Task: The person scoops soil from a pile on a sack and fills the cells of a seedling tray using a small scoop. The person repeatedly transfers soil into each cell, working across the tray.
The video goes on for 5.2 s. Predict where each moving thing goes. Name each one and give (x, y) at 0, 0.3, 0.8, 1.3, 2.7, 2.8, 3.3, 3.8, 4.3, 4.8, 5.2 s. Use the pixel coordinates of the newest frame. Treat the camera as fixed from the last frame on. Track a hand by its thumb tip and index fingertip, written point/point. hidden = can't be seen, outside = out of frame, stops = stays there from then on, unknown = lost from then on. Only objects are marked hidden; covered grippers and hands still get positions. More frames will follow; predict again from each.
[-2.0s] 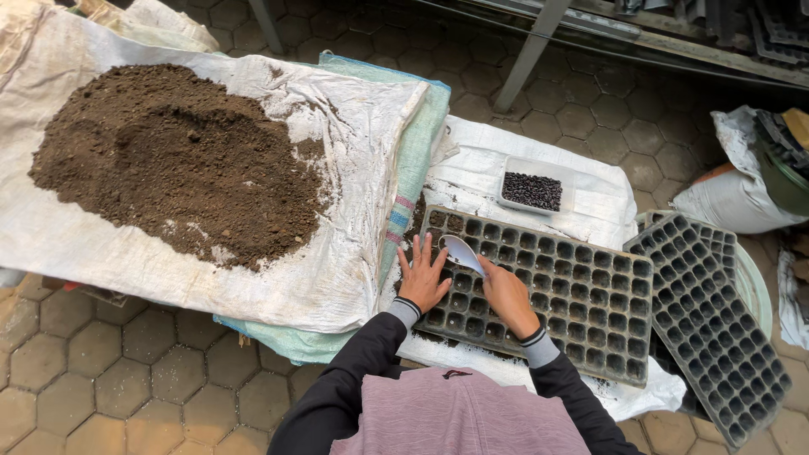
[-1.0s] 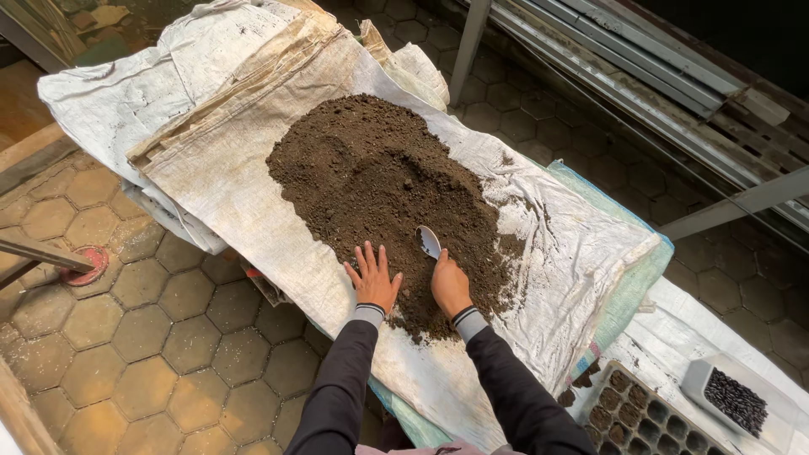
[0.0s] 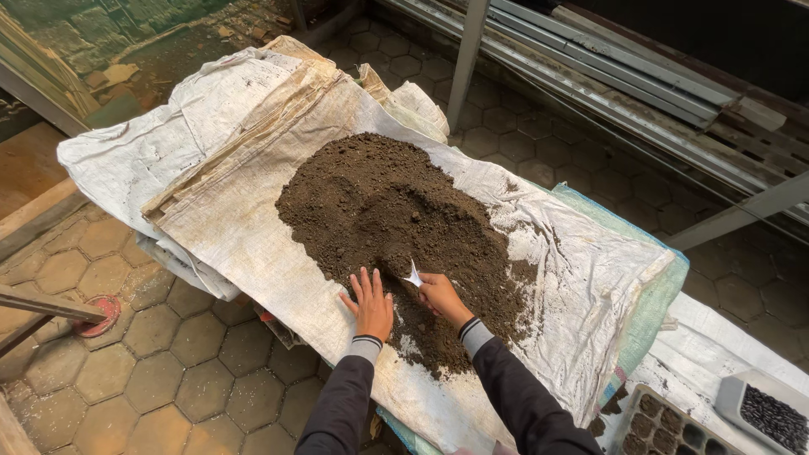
small white plastic scoop: (406, 272) (419, 285) (465, 310) (549, 365) outside outside outside outside outside outside outside
left hand: (389, 294)/(375, 269) (402, 302)/(392, 276) (442, 327)/(438, 301) (518, 371)/(520, 342) outside outside outside outside/(670, 454) outside outside outside
right hand: (423, 288)/(413, 274) (441, 305)/(432, 293) (491, 341)/(478, 324) (572, 406)/(558, 380) outside outside outside outside outside outside outside

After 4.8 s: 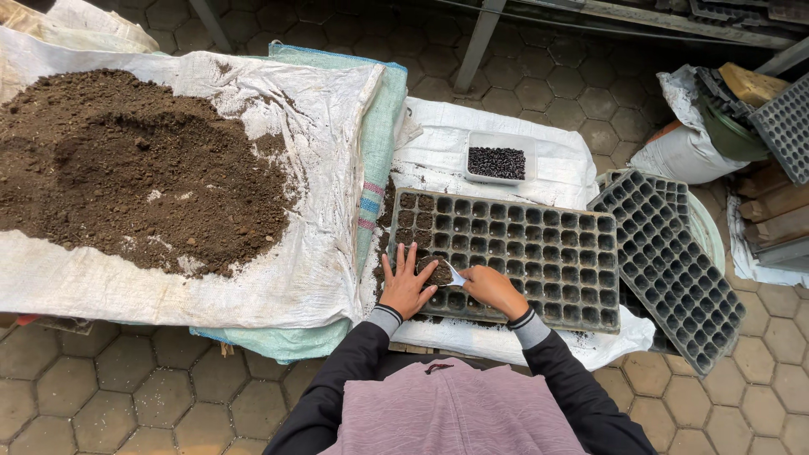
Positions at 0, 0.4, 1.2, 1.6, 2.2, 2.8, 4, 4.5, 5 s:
left hand: (434, 285)/(434, 259) (428, 288)/(431, 261) (417, 287)/(419, 262) (412, 278)/(414, 253) (413, 285)/(416, 256) (424, 288)/(429, 256) (417, 281)/(421, 254) (415, 282)/(418, 254) (414, 281)/(415, 249)

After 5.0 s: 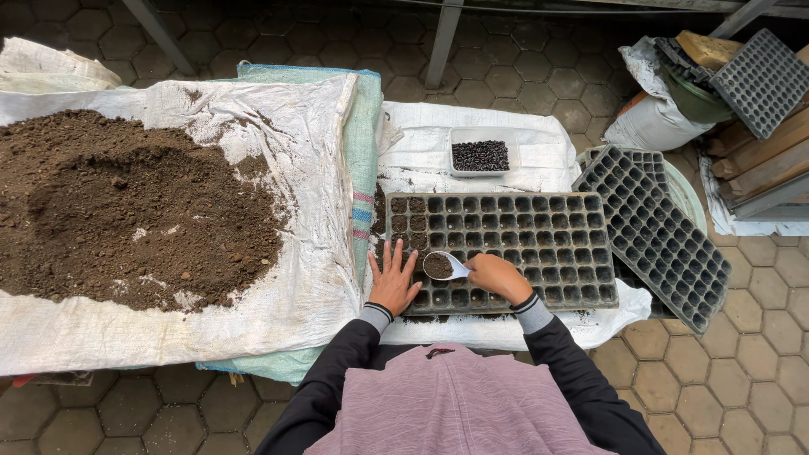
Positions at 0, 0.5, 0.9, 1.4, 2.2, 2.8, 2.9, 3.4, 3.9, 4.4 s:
small white plastic scoop: (442, 265) (451, 266) (449, 268) (439, 283) (437, 285) (440, 281) (440, 280) (438, 280) (435, 276) (451, 246)
left hand: (421, 283)/(416, 251) (425, 284)/(421, 251) (416, 280)/(414, 252) (434, 306)/(432, 278) (431, 309)/(430, 282) (423, 308)/(422, 276) (422, 307)/(416, 274) (428, 312)/(429, 282) (424, 306)/(423, 273) (421, 302)/(417, 265)
right hand: (474, 275)/(464, 268) (479, 277)/(470, 270) (478, 278)/(468, 269) (466, 287)/(460, 282) (466, 287)/(463, 286) (468, 283)/(472, 285) (469, 282)/(472, 282) (465, 284)/(469, 285) (462, 285)/(463, 286) (477, 262)/(470, 249)

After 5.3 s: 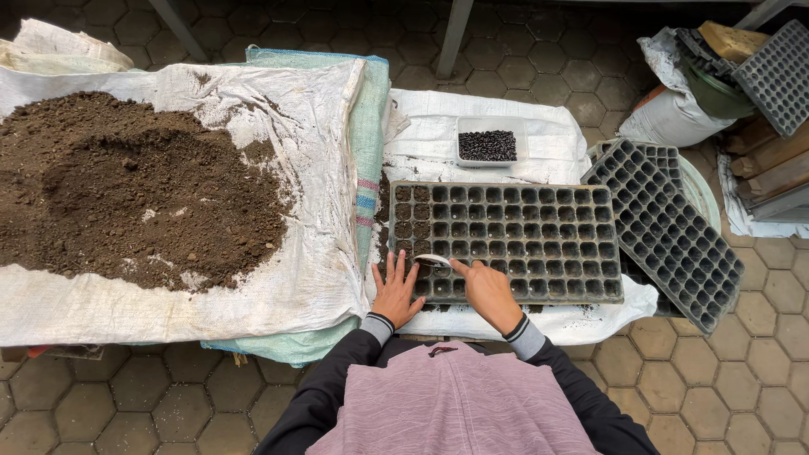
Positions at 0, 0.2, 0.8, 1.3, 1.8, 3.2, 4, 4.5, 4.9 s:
small white plastic scoop: (434, 260) (436, 261) (322, 224) (136, 198) (118, 198) (356, 217) (436, 288) (429, 292) (423, 291)
left hand: (424, 299)/(415, 263) (427, 300)/(418, 263) (306, 262)/(276, 237) (142, 238)/(100, 226) (123, 220)/(90, 208) (349, 235)/(329, 205) (408, 309)/(402, 280) (414, 322)/(413, 288) (408, 313)/(408, 280)
right hand: (475, 279)/(454, 259) (477, 277)/(457, 258) (357, 237)/(347, 222) (167, 205)/(159, 193) (133, 204)/(131, 199) (387, 236)/(376, 225) (467, 304)/(457, 293) (456, 310)/(447, 299) (448, 310)/(442, 299)

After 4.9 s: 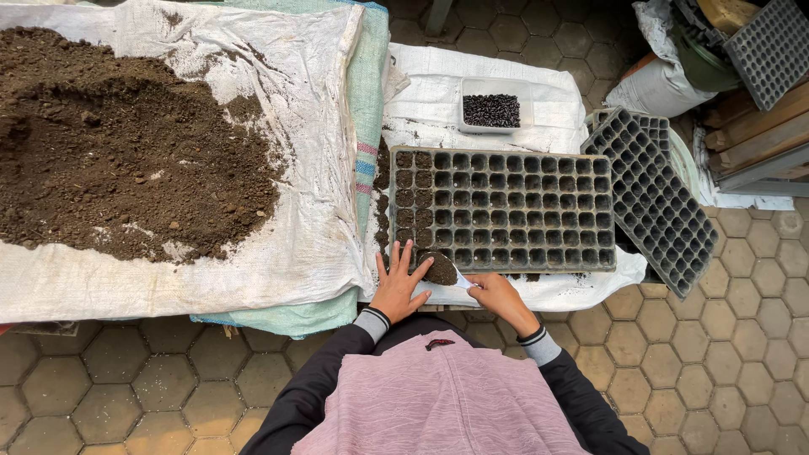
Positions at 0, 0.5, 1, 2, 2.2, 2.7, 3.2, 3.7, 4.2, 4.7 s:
small white plastic scoop: (444, 270) (445, 270) (445, 271) (446, 270) (449, 272) (452, 269) (458, 265) (465, 263) (452, 263) (452, 263)
left hand: (430, 293)/(432, 260) (425, 293)/(430, 261) (431, 298)/(436, 264) (432, 302)/(438, 270) (432, 296)/(435, 266) (431, 291)/(436, 263) (427, 285)/(427, 255) (425, 276)/(430, 252) (433, 286)/(438, 257) (432, 285)/(436, 254)
right hand: (470, 290)/(462, 279) (471, 291)/(463, 279) (473, 289)/(466, 279) (474, 285)/(466, 275) (477, 287)/(469, 277) (480, 286)/(472, 275) (487, 283)/(481, 272) (495, 283)/(487, 272) (479, 277)/(471, 265) (479, 279)/(473, 266)

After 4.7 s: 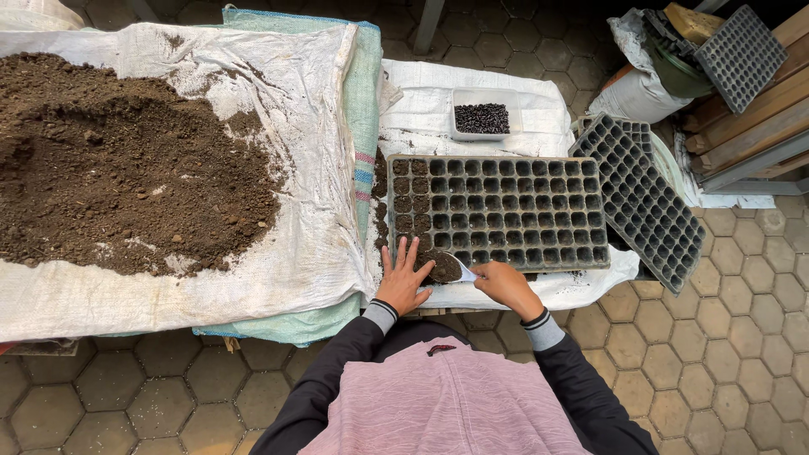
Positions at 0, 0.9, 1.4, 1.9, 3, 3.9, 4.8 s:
small white plastic scoop: (449, 268) (464, 264) (458, 253) (453, 249) (466, 249) (462, 254) (460, 243)
left hand: (430, 290)/(432, 260) (426, 289)/(429, 258) (427, 294)/(432, 260) (430, 273)/(432, 242) (432, 273)/(432, 238) (423, 286)/(428, 249) (435, 264)/(436, 224)
right hand: (476, 281)/(469, 270) (494, 280)/(486, 269) (487, 270)/(480, 259) (480, 262)/(473, 251) (493, 267)/(488, 258) (484, 276)/(481, 264) (482, 268)/(478, 255)

